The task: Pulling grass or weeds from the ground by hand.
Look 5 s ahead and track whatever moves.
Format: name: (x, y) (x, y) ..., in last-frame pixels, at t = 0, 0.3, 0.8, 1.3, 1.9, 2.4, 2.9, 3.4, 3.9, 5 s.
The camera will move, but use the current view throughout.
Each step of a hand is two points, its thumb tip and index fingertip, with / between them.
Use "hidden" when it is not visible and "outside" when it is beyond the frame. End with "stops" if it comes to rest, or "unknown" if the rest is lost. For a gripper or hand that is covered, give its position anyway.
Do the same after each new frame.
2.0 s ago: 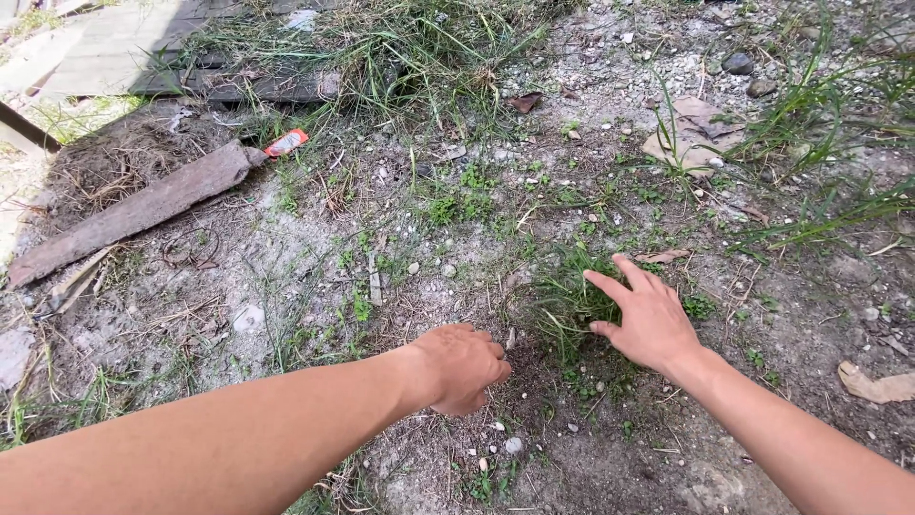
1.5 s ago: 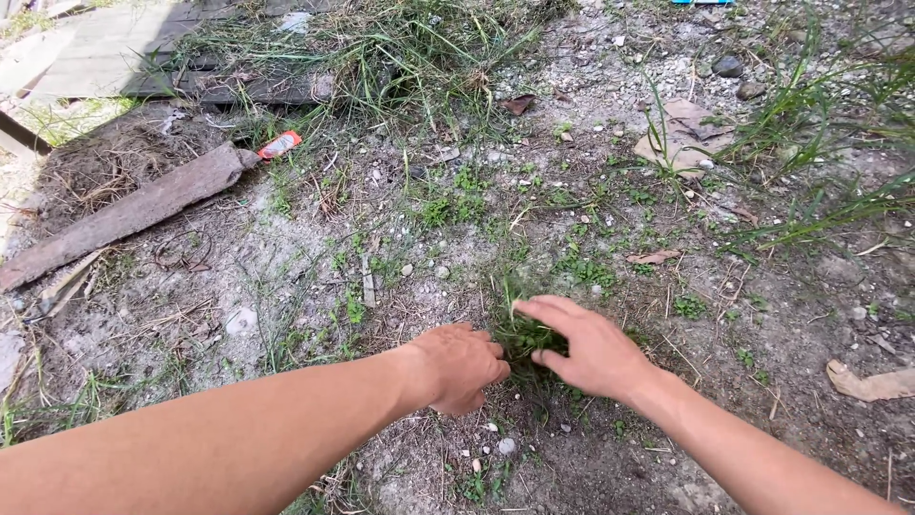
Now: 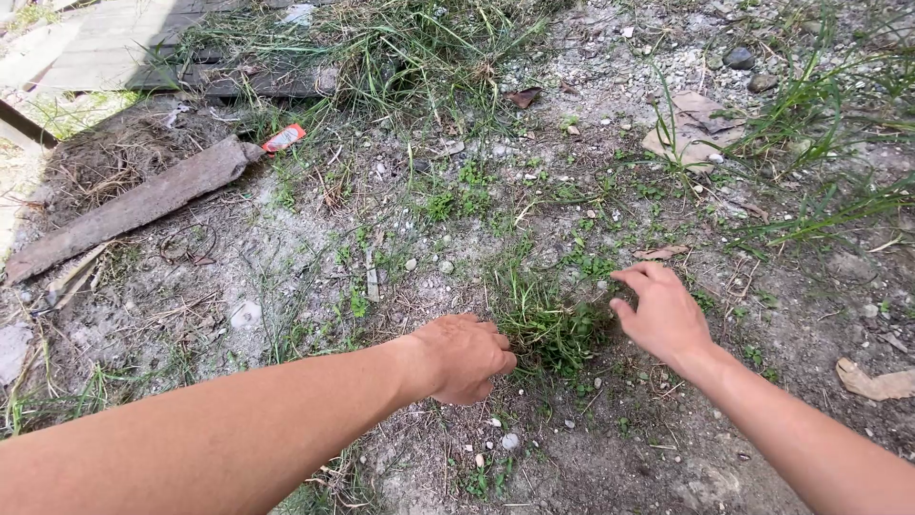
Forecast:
left hand: (485, 385)/(494, 369) (487, 384)/(494, 370) (498, 379)/(517, 369) (502, 375)/(513, 365) (511, 368)/(524, 364) (509, 361)/(521, 358) (508, 343)/(520, 340) (504, 341)/(510, 340) (502, 339)/(510, 342) (503, 346)/(511, 347)
right hand: (614, 304)/(615, 276) (616, 291)/(612, 274) (621, 276)/(609, 270) (610, 267)/(605, 263) (585, 273)/(582, 252) (586, 263)/(579, 258) (583, 257)/(577, 241) (584, 260)/(574, 258) (587, 282)/(573, 277) (599, 316)/(589, 303)

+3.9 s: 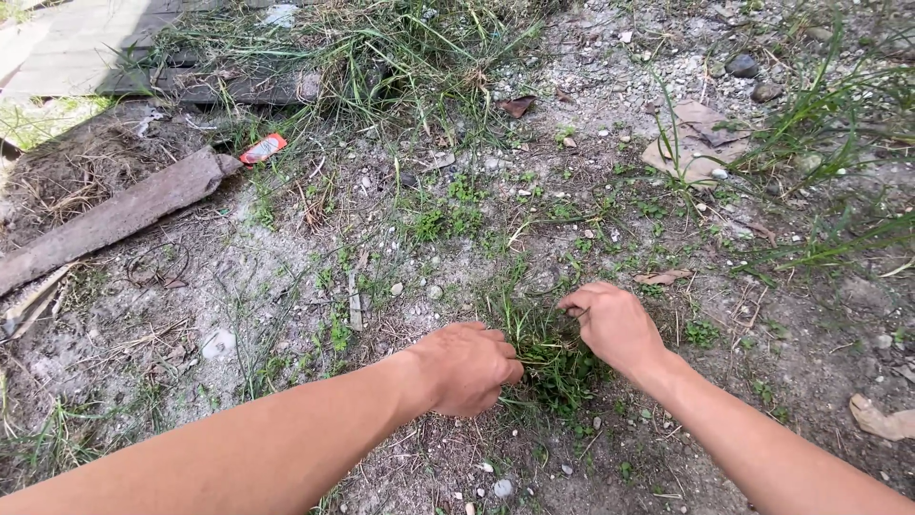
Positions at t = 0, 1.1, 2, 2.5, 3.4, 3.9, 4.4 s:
bunch of green grass and weeds: (552, 363) (552, 363) (531, 365) (519, 358) (524, 363) (525, 358) (512, 338)
left hand: (488, 380)/(497, 380) (489, 390)/(498, 388) (478, 399)/(486, 392) (479, 404)/(491, 395) (482, 387)/(498, 375) (472, 380)/(485, 375) (481, 374)/(485, 373)
right hand: (579, 310)/(564, 304) (592, 347)/(582, 333) (549, 409)/(542, 340) (519, 378)/(511, 323) (556, 360)/(530, 345) (566, 352)/(559, 338) (566, 348)/(560, 320)

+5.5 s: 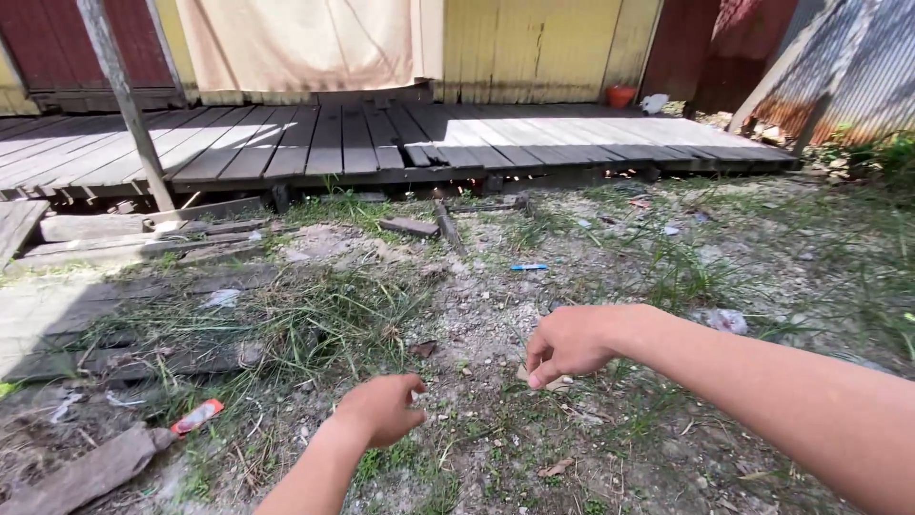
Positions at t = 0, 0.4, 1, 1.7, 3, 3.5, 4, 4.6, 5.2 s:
left hand: (422, 414)/(417, 392) (407, 410)/(409, 388) (317, 488)/(326, 457) outside outside outside outside outside outside
right hand: (536, 387)/(534, 376) (544, 377)/(540, 364) (474, 395)/(458, 379) outside/(215, 488) outside outside outside outside outside

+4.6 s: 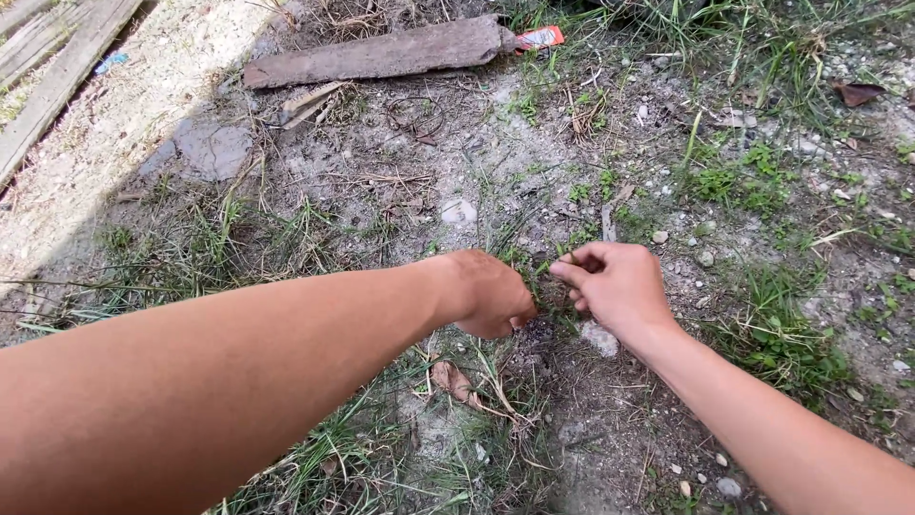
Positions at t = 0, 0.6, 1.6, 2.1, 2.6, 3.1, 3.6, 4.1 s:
small tuft of leafy weeds: (555, 283) (549, 326) (562, 324) (553, 277) (565, 262) (571, 246) (551, 259) (535, 289)
left hand: (510, 327)/(514, 327) (502, 350)/(503, 340) (476, 345)/(469, 333) (479, 336)/(468, 329) (479, 338)/(468, 330) (480, 336)/(474, 326) (479, 336)/(471, 328) (480, 336)/(481, 332)
right hand: (555, 268)/(560, 270) (564, 329)/(551, 321) (570, 316)/(559, 314) (556, 277)/(563, 245) (579, 249)/(567, 243) (568, 254)/(567, 225) (562, 254)/(553, 247) (557, 290)/(536, 284)

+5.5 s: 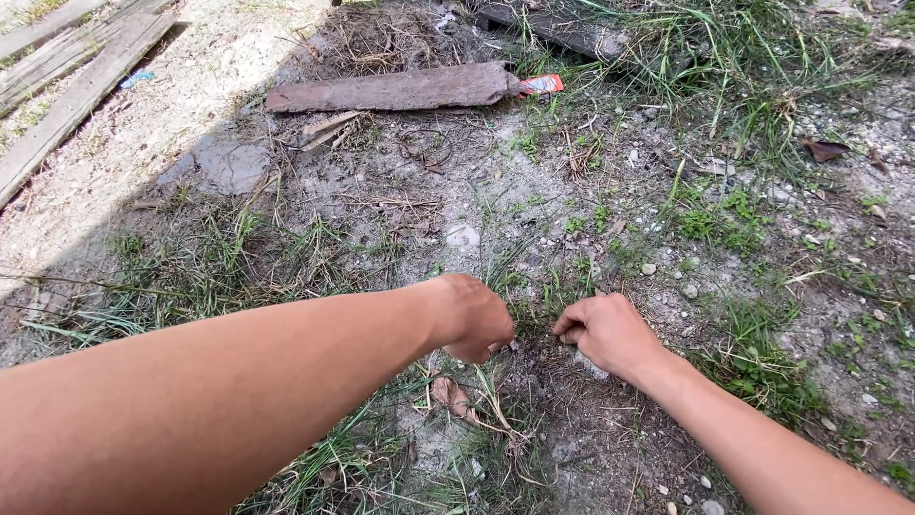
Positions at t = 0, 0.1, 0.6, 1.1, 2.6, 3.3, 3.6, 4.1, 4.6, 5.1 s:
small tuft of leafy weeds: (552, 326) (553, 326) (560, 294) (560, 299) (580, 274) (609, 272) (613, 262) (591, 239) (594, 234) (581, 234)
left hand: (484, 353)/(484, 352) (484, 353)/(484, 350) (483, 355)/(481, 355) (483, 353)/(473, 349) (479, 351)/(493, 345) (485, 343)/(492, 335) (484, 330)/(493, 326) (492, 306)/(500, 305) (506, 315)/(506, 306) (504, 315)/(504, 309)
right hand: (571, 332)/(556, 331) (566, 336)/(557, 332) (551, 311)/(548, 257) (573, 286)/(567, 284) (586, 274)/(578, 269) (623, 267)/(618, 257) (631, 255)/(621, 251) (599, 242)/(599, 211) (613, 225)/(606, 222) (569, 240)/(568, 213)

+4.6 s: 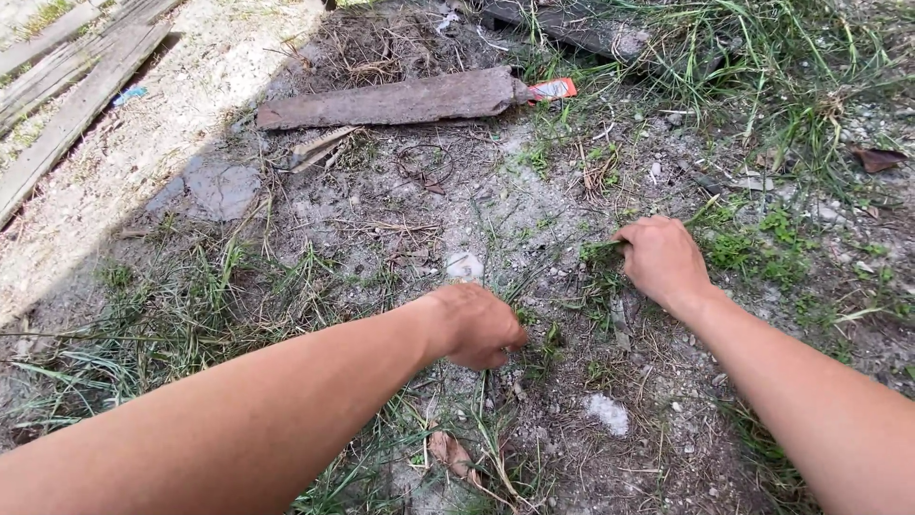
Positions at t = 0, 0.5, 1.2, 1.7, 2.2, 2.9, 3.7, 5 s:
small tuft of leafy weeds: (603, 257) (589, 263) (630, 256) (619, 247) (600, 254) (713, 247) (695, 254) (687, 268)
left hand: (503, 362)/(504, 349) (501, 361)/(502, 352) (506, 359)/(518, 344) (508, 356)/(529, 340) (510, 347)/(516, 338) (543, 319)/(543, 312) (553, 327)/(557, 318) (563, 332)/(561, 329)
right hand: (625, 248)/(617, 243) (575, 270)/(573, 238) (646, 259)/(647, 245) (625, 245)/(623, 224) (616, 244)/(606, 240) (734, 245)/(731, 232) (700, 243)/(694, 237) (700, 275)/(692, 261)

